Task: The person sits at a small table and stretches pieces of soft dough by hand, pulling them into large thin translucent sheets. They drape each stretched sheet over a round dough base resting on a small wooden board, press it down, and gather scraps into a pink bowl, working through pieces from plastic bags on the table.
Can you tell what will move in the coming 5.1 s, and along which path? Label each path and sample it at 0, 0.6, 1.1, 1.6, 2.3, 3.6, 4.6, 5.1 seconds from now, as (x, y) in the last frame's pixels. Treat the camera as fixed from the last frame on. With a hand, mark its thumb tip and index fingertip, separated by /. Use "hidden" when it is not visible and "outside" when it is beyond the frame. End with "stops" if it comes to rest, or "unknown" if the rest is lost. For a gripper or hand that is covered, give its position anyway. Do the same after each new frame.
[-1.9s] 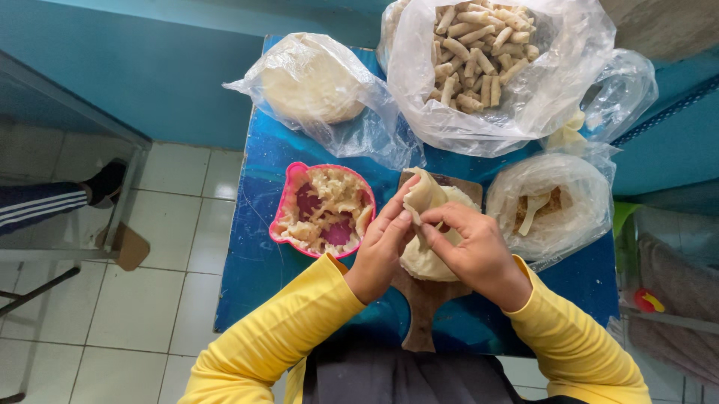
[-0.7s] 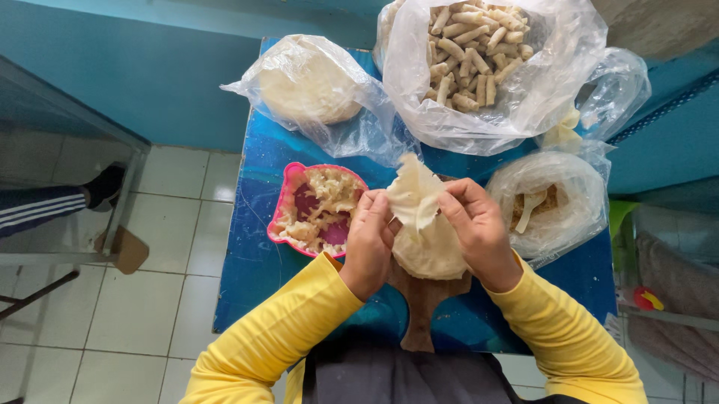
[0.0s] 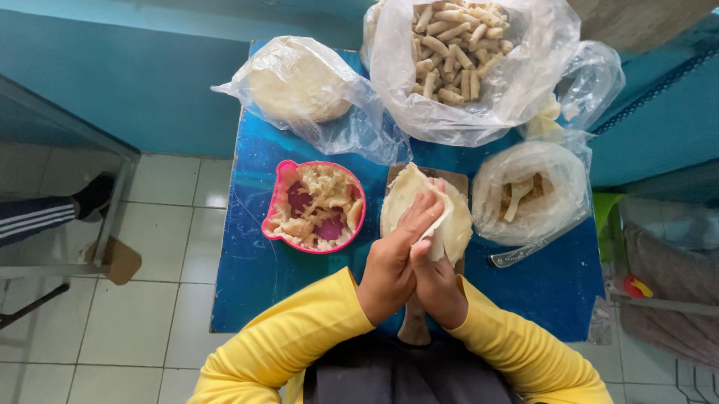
thin round dough sheet: (436, 211) (462, 230) (508, 187) (422, 221) hidden hidden hidden hidden
thin round dough sheet: (420, 200) (389, 225) (261, 233) (260, 240) (425, 227) (423, 222) (430, 222) (430, 222)
clear plastic bag of round dough sheets: (303, 88) (303, 88) (303, 88) (303, 88) (303, 88) (306, 87) (307, 103) (315, 134)
left hand: (431, 243)/(438, 205) (352, 221)/(378, 203) (223, 242)/(246, 206) (226, 244)/(246, 210) (398, 213)/(409, 194) (349, 123)/(341, 123) (314, 144)/(304, 135) (307, 194)/(314, 180)
right hand: (425, 248)/(431, 195) (506, 220)/(461, 210) (537, 205)/(509, 170) (407, 268)/(393, 224) (438, 219)/(438, 203) (449, 206)/(459, 188) (527, 200)/(539, 167) (647, 188)/(652, 165)

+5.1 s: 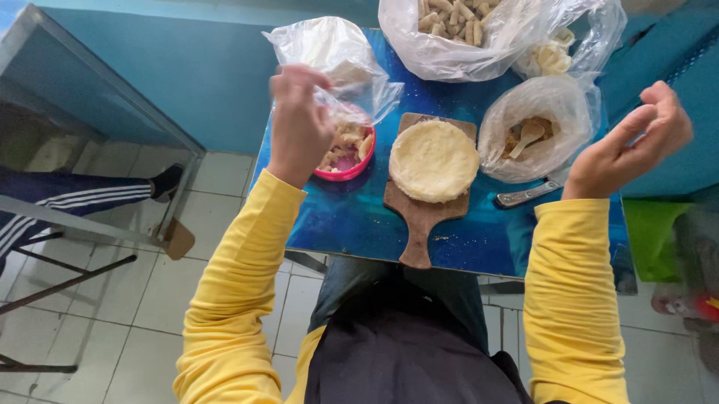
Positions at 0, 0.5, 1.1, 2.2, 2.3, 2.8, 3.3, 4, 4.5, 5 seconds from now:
clear plastic bag of round dough sheets: (328, 61) (327, 41) (326, 55) (324, 50) (324, 49) (321, 56) (326, 58) (331, 56) (334, 48) (331, 61)
left hand: (320, 112)/(324, 96) (342, 46)/(342, 38) (349, 67)/(339, 52) (328, 74)/(329, 59) (325, 72)/(325, 59) (310, 62)/(316, 59) (310, 73)/(307, 70) (321, 75)/(324, 55) (341, 71)/(338, 54) (307, 50)/(313, 53)
right hand: (645, 109)/(650, 87) (630, 111)/(632, 91) (620, 106)/(618, 90) (600, 109)/(593, 101) (598, 110)/(591, 102) (580, 117)/(572, 110) (585, 125)/(579, 114) (552, 127)/(547, 121) (545, 123)/(541, 121) (538, 122)/(533, 116)

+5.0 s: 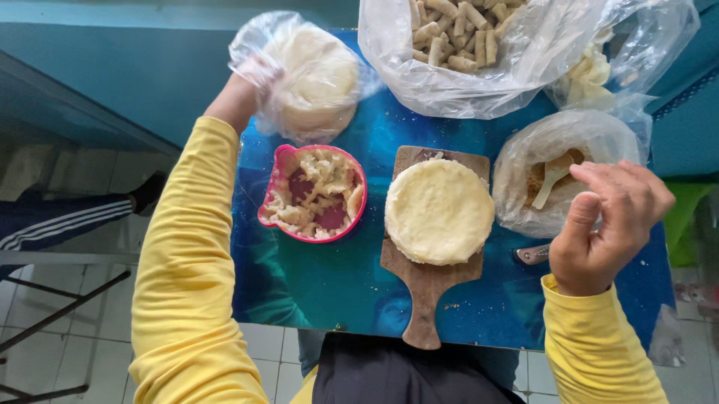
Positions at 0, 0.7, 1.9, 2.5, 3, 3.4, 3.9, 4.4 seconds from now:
clear plastic bag of round dough sheets: (308, 74) (294, 81) (309, 78) (309, 77) (318, 78) (317, 76) (305, 82) (305, 82)
small bunch of stuck-together dough sheets: hidden hidden hidden hidden (319, 52) (299, 60) (168, 83) (428, 181)
left hand: (278, 64)/(286, 64) (263, 84)/(267, 65) (308, 52)/(296, 43) (320, 42)/(305, 39) (306, 40)/(306, 36) (283, 37)/(297, 36) (157, 55)/(152, 53) (396, 162)/(413, 143)
right hand: (585, 187)/(574, 170) (572, 183)/(566, 169) (574, 180)/(565, 167) (577, 180)/(567, 168) (576, 180)/(564, 171) (578, 182)/(563, 173) (572, 186)/(559, 180) (455, 190)/(432, 175)

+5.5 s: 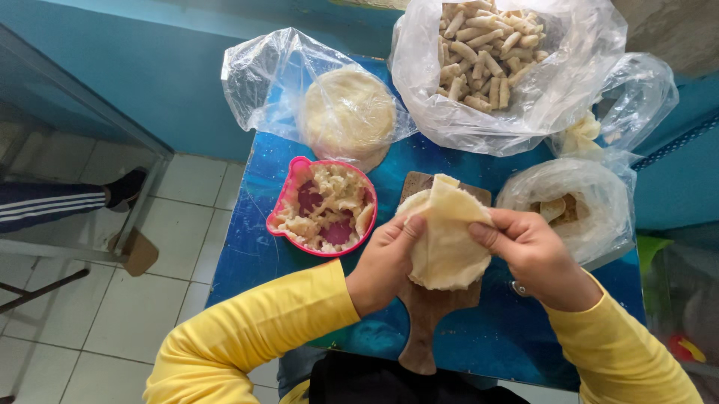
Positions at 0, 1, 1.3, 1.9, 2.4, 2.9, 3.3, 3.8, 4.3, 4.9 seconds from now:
small bunch of stuck-together dough sheets: (449, 233) (439, 248) (439, 240) (451, 228) (448, 225) (443, 226) (444, 224) (435, 223) (450, 235) (436, 250)
left hand: (416, 218)/(443, 206) (398, 216)/(455, 221) (388, 213)/(450, 214) (433, 240)/(432, 217) (445, 254)/(439, 233) (444, 258)/(442, 224) (446, 270)/(445, 226) (424, 236)/(435, 223) (450, 256)/(442, 248) (411, 236)/(415, 226)
right hand: (477, 230)/(457, 223) (465, 268)/(456, 232) (440, 292)/(449, 271) (484, 232)/(474, 230) (466, 252)/(466, 238) (468, 249)/(459, 228) (462, 253)/(454, 248) (477, 223)/(463, 207) (480, 233)/(447, 216) (473, 233)/(436, 219)

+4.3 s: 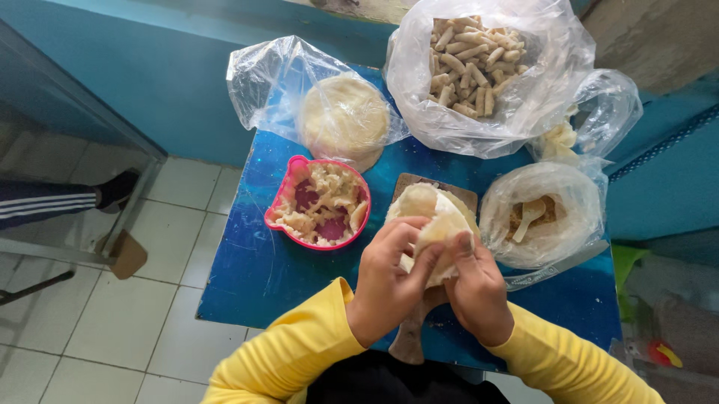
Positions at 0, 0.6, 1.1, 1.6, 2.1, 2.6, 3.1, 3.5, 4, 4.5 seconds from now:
small bunch of stuck-together dough sheets: (438, 230) (425, 245) (389, 240) (331, 240) (244, 241) (260, 238) (277, 239) (328, 243) (419, 240) (445, 245)
thin round dough sheet: hidden hidden (444, 230) (437, 237) (490, 199) (430, 229) (427, 231) (436, 233) stops
left hand: (438, 248)/(430, 241) (402, 231)/(405, 222) (347, 232)/(357, 218) (276, 234)/(296, 210) (195, 247)/(213, 218) (213, 243)/(232, 212) (234, 239)/(255, 211) (288, 239)/(313, 207) (367, 245)/(408, 208) (418, 255)/(407, 215)
right hand: (466, 229)/(436, 214) (460, 229)/(425, 216) (474, 202)/(434, 198) (485, 201)/(448, 201) (533, 176)/(492, 171) (432, 256)/(422, 215) (409, 271)/(409, 225) (446, 233)/(452, 196) (419, 292)/(428, 271) (492, 230)/(476, 227)

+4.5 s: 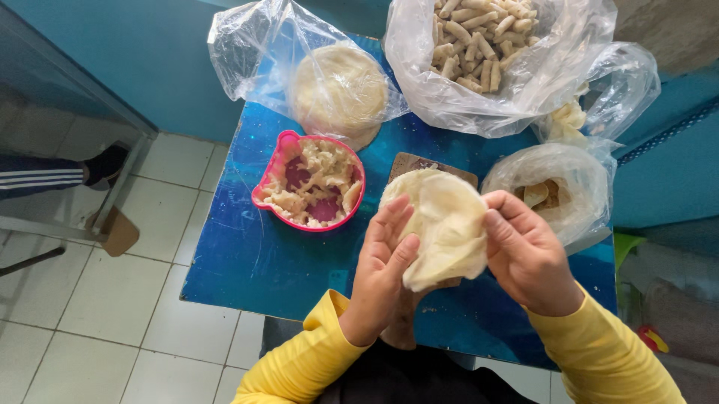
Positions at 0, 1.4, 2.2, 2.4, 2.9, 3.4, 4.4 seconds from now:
small bunch of stuck-together dough sheets: (443, 230) (416, 238) (424, 240) (404, 254) (396, 228) (442, 168) (458, 208)
left hand: (414, 240)/(403, 198) (433, 249)/(428, 239) (389, 218)/(399, 210) (396, 226)/(408, 220) (401, 203)/(407, 196) (446, 153)/(456, 149) (458, 186)/(461, 187)
right hand: (493, 215)/(475, 212) (434, 253)/(414, 207) (470, 212)/(431, 208) (477, 203)/(436, 206) (487, 185)/(470, 195) (587, 128)/(591, 94) (474, 202)/(450, 191)

